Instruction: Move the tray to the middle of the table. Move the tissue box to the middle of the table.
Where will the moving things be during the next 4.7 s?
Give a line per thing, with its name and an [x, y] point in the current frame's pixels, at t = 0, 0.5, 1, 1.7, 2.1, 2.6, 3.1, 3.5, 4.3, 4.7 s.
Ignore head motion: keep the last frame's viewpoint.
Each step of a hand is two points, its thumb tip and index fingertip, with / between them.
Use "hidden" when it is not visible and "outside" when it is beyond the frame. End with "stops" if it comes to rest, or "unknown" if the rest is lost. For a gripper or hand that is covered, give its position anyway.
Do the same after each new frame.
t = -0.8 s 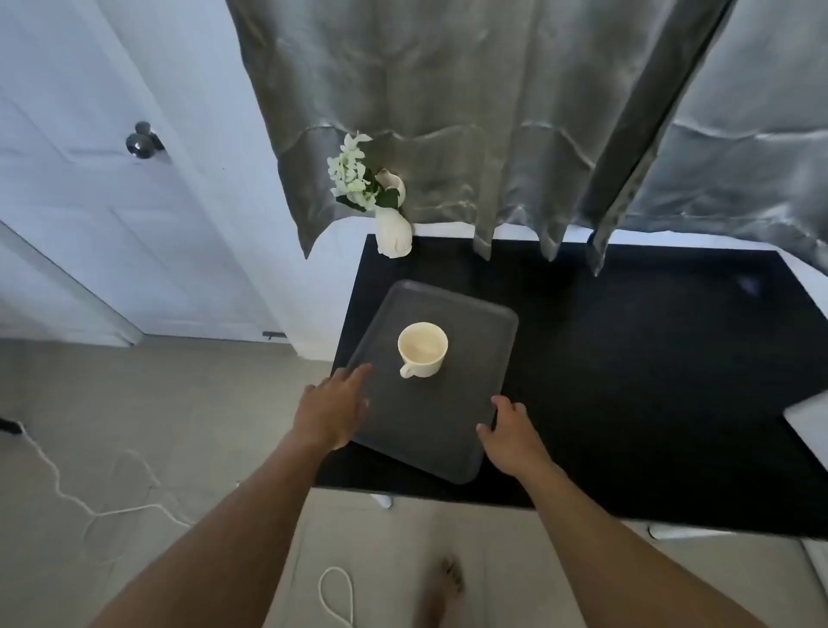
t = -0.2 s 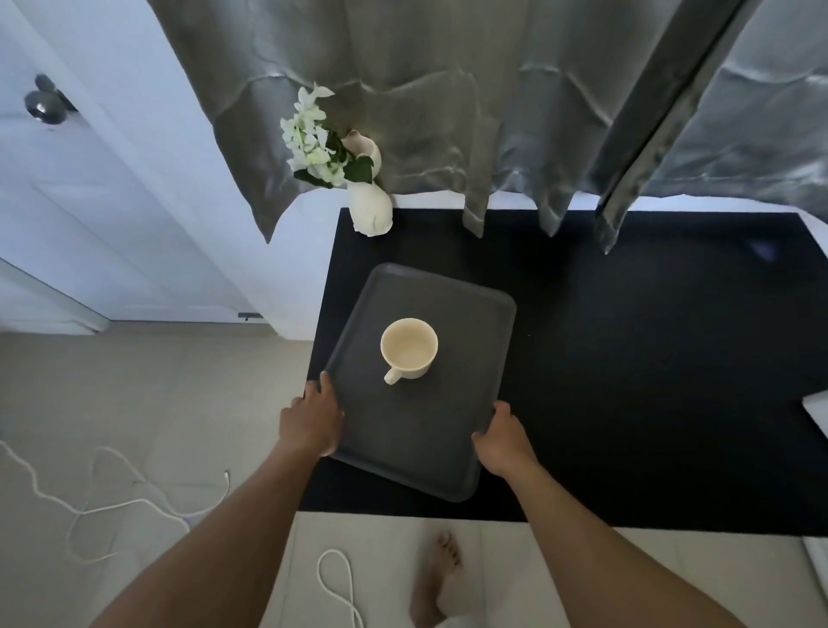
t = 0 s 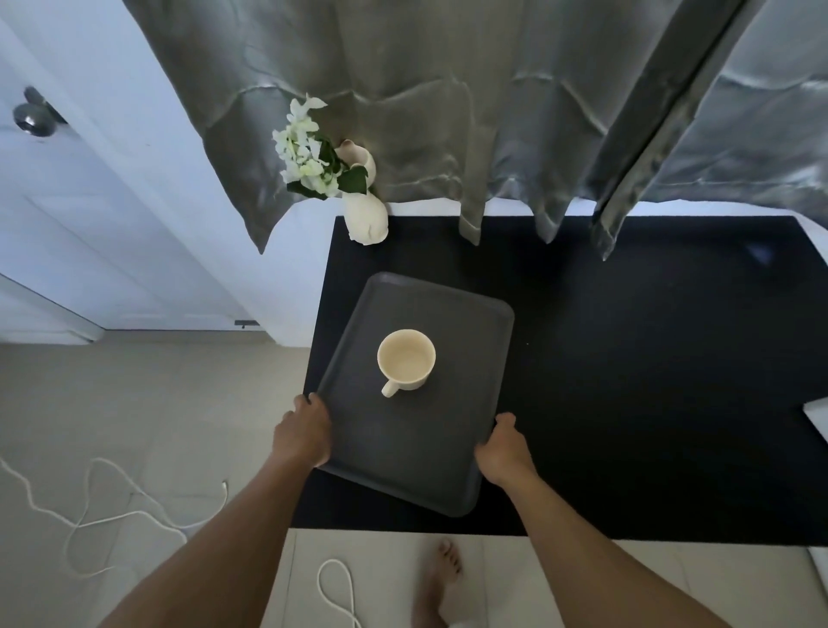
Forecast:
dark gray tray with cream cup: [413, 390] [437, 364] [453, 329] [464, 293] stops
left hand: [321, 431]/[311, 404] [345, 407]/[343, 394] [367, 364]/[372, 359] [379, 334]/[379, 331] [380, 329]/[380, 324] [411, 312]/[401, 302] [501, 332]/[484, 346] [589, 396]/[577, 398] outside outside
right hand: [474, 443]/[495, 422] [518, 419]/[524, 391] [530, 375]/[544, 355] [535, 326]/[542, 308] [530, 324]/[538, 308] [533, 321]/[543, 306] [617, 332]/[614, 371] [720, 409]/[718, 442] outside outside

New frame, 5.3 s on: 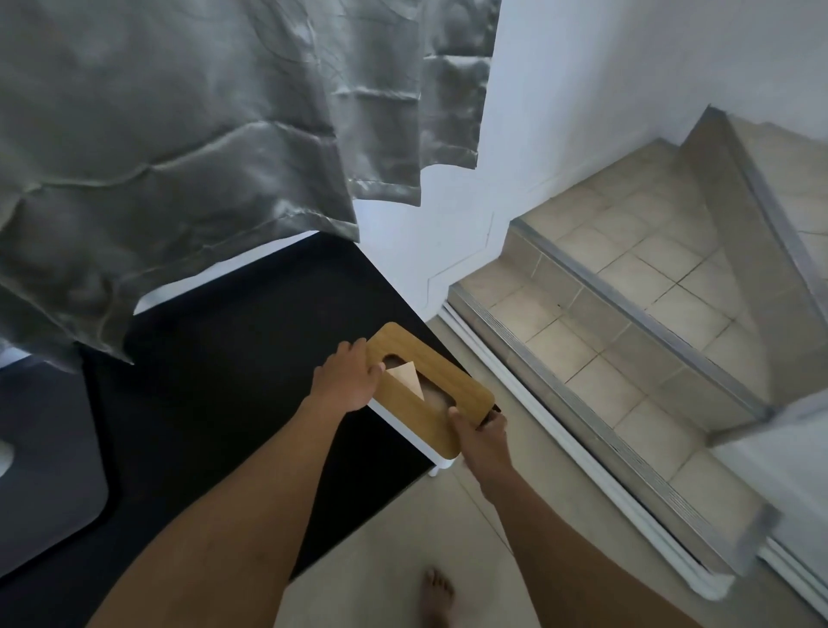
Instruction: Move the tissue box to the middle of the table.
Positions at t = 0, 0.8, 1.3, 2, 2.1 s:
white tissue box with wooden lid: [424, 390] [417, 398] [408, 395] [336, 386] [328, 386]
left hand: [383, 363]/[366, 341] [374, 365]/[360, 350] [361, 374]/[340, 363] [270, 398]/[247, 394] [261, 403]/[237, 399]
right hand: [452, 407]/[487, 412] [449, 418]/[473, 412] [449, 405]/[472, 393] [369, 374]/[386, 353] [362, 374]/[380, 352]

